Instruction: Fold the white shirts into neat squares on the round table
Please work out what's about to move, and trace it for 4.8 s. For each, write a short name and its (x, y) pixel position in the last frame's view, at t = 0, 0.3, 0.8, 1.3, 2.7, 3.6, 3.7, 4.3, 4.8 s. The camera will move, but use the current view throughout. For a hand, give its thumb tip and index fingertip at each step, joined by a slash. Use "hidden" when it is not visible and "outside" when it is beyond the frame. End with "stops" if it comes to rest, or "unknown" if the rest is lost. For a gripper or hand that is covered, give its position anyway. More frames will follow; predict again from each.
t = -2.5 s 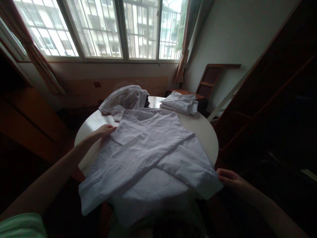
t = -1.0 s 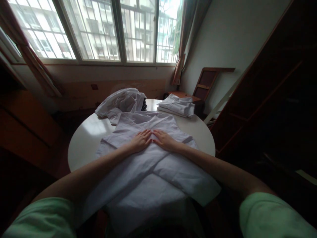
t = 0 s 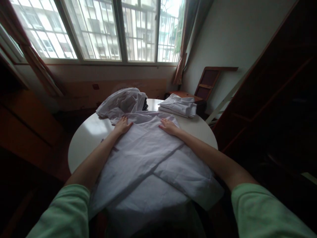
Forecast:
left hand: (132, 122)/(128, 118) (132, 122)/(127, 119) (126, 115)/(126, 115) (129, 112)/(128, 112) (145, 115)/(145, 110) (112, 136)/(110, 138) (112, 132)/(110, 133) (132, 125)/(130, 123) unknown
right hand: (159, 126)/(160, 121) (165, 121)/(169, 118) (168, 116)/(168, 115) (154, 112)/(157, 111) (151, 117)/(152, 112) (175, 123)/(177, 122) (179, 128)/(180, 128) (204, 160)/(210, 160) (171, 125)/(175, 124)

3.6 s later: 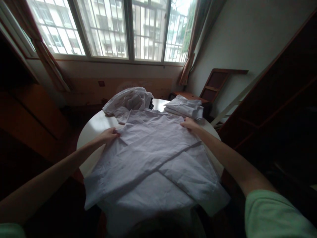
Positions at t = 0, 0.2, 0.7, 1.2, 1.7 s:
left hand: (119, 135)/(116, 136) (119, 131)/(117, 132) (138, 125)/(136, 123) unknown
right hand: (181, 126)/(183, 124) (185, 131)/(186, 131) (211, 166)/(217, 166) (177, 127)/(181, 126) (195, 132)/(197, 132)

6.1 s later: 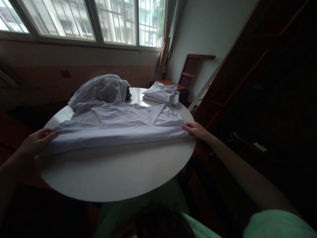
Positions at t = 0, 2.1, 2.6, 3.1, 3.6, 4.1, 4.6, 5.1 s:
left hand: (58, 133)/(57, 134) (57, 141)/(54, 145) (52, 140)/(49, 145) (48, 142)/(45, 148) (52, 141)/(47, 145) (70, 129)/(66, 125) (101, 126)/(101, 117) (118, 134)/(117, 125)
right hand: (181, 127)/(184, 130) (188, 126)/(187, 130) (190, 139)/(192, 142) (187, 137)/(190, 142) (184, 136)/(188, 139) (174, 125)/(174, 127) (158, 123)/(154, 120) (130, 139)/(132, 128)

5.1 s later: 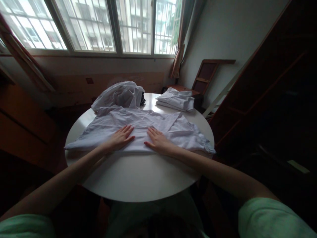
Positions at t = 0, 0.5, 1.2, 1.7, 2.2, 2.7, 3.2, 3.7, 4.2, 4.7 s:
white long-sleeved shirt: (140, 130) (140, 132) (141, 133) (137, 127) (136, 127) (138, 129) (139, 131) (139, 132) (140, 133) (142, 138)
left hand: (133, 137)/(132, 129) (95, 133)/(93, 127) (104, 141)/(107, 133) unknown
right hand: (144, 143)/(146, 132) (185, 136)/(184, 130) (215, 154)/(207, 151) (203, 115)/(202, 115) (197, 119)/(197, 116) (201, 130)/(205, 126) (216, 153)/(211, 146) (206, 144)/(199, 140) (198, 144)/(192, 137) (201, 128)/(199, 130)

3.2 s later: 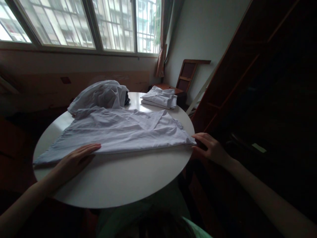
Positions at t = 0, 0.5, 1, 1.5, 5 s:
white long-sleeved shirt: (121, 132) (122, 133) (123, 134) (126, 139) (127, 138)
left hand: (94, 157)/(100, 147) (89, 157)/(99, 147) (79, 164)/(90, 152) (78, 141)/(76, 139) (32, 181)/(38, 183)
right hand: (195, 144)/(190, 139) (186, 138)/(180, 134) (180, 139)/(175, 132) (182, 123)/(181, 125) (197, 136)/(201, 132)

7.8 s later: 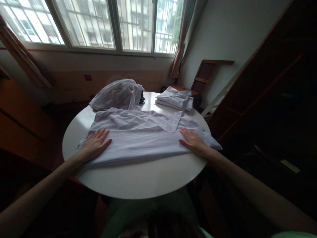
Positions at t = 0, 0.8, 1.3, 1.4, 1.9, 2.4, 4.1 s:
left hand: (110, 140)/(108, 131) (125, 117)/(126, 109) (139, 116)/(138, 110) (138, 116)/(135, 111) (120, 115)/(119, 111) (105, 110)/(100, 113) (95, 125)/(94, 125)
right hand: (178, 140)/(178, 131) (175, 118)/(172, 113) (158, 116)/(158, 116) (159, 115)/(159, 114) (174, 116)/(175, 115) (187, 115)/(189, 116) (193, 122)/(195, 125)

